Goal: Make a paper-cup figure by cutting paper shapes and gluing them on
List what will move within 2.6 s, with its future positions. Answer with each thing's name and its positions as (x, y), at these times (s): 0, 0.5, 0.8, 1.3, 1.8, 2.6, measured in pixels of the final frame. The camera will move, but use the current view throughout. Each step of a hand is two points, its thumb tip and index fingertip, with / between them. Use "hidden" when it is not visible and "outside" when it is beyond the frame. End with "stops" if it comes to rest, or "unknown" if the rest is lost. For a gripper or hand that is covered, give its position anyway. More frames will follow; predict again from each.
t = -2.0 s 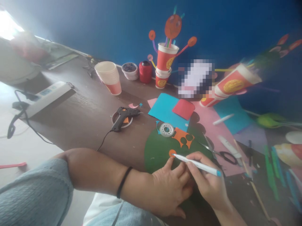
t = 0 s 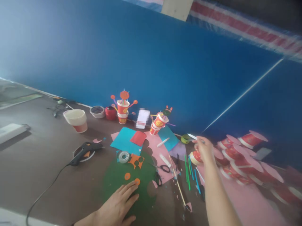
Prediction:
white marker with blue end: (196, 139) (191, 135) (188, 137) (188, 138) (186, 139) (184, 139)
left hand: (130, 216)/(141, 197) (131, 215)/(141, 197) (132, 215)/(141, 198) (131, 213)/(140, 198) (132, 212)/(140, 201) (124, 201)/(117, 205)
right hand: (197, 138)/(196, 138) (190, 134)/(191, 133) (185, 136)/(187, 136) (187, 138)/(189, 136) (189, 142)/(189, 139) (145, 188)/(148, 177)

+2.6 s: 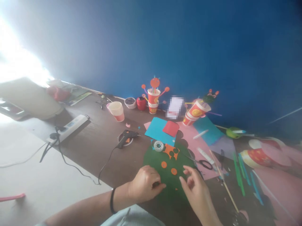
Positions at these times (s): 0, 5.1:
right hand: (183, 178)/(185, 168) (186, 182)/(184, 175)

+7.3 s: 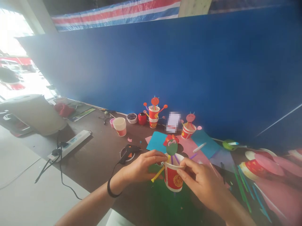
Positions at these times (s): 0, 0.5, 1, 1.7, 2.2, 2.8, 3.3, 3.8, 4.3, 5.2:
paper-cup figure with green face: (175, 173) (173, 172) (172, 173) (170, 180) (172, 189) (174, 190) (170, 186) (166, 172) (164, 171) (96, 153)
left hand: (163, 180)/(170, 159) (162, 174)/(165, 166) (161, 175)/(162, 168) (159, 180)/(163, 175) (159, 186)/(163, 175) (163, 180)/(166, 172) (161, 177)/(162, 171) (158, 176)/(157, 166) (155, 177)/(156, 168) (87, 159)/(86, 156)
right hand: (178, 169)/(183, 178) (176, 177)/(178, 184) (174, 182)/(174, 189) (173, 168)/(167, 158) (175, 179)/(166, 169) (174, 175)/(168, 166) (171, 173)/(163, 165) (182, 167)/(186, 149) (162, 184)/(170, 165) (121, 162)/(126, 153)

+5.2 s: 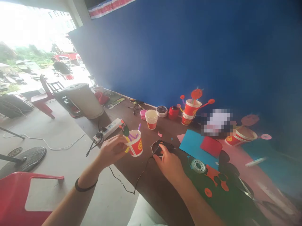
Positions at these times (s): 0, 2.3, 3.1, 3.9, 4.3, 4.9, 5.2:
paper-cup figure with green face: (135, 144) (213, 171) (212, 171) (202, 167) (202, 169) (204, 173) (203, 174)
black hot glue gun: (163, 148) (252, 220) (249, 217) (239, 203) (244, 206) (243, 206) (246, 206)
left hand: (127, 148)/(126, 145) (210, 181)/(210, 169) (210, 179)/(212, 169) (205, 175)/(204, 161) (203, 175)/(203, 161) stops
right hand: (156, 155)/(159, 146) outside/(223, 209) (230, 222)/(229, 218) (235, 218)/(221, 204) (243, 225)/(225, 215) (245, 225)/(227, 217) (248, 217)/(226, 214)

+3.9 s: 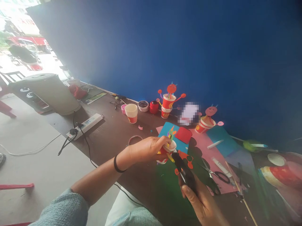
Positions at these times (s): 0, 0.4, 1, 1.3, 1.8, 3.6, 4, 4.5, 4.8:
paper-cup figure with green face: (168, 151) (167, 153) (169, 156) (168, 157) (168, 157) (171, 168) (174, 167) (175, 158) (175, 157)
black hot glue gun: (185, 172) (188, 173) (189, 174) (190, 174) (195, 170) hidden hidden (187, 175) (185, 177)
right hand: (186, 185)/(179, 178) (190, 189)/(182, 186) (192, 189)/(183, 187) (195, 183)/(183, 185) (200, 177)/(188, 184) unknown

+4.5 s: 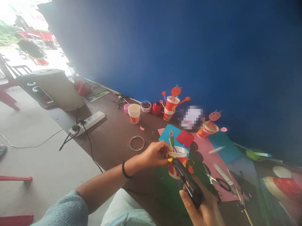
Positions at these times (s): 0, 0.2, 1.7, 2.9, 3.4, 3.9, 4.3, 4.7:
paper-cup figure with green face: (177, 161) (177, 161) (179, 159) (181, 158) stops
black hot glue gun: (188, 180) (186, 181) (193, 185) (199, 182) (199, 180) (199, 181) (198, 182) (200, 184)
left hand: (172, 163)/(169, 153) (172, 163)/(171, 154) (175, 165)/(175, 159) (178, 164)/(178, 159) (178, 163)/(178, 158) (177, 163)/(178, 157) (179, 164)/(179, 159) (179, 165)/(179, 161)
right hand: (183, 190)/(182, 186) (181, 189)/(182, 187) (186, 189)/(186, 192) (196, 192)/(192, 201) (196, 187)/(191, 198) unknown

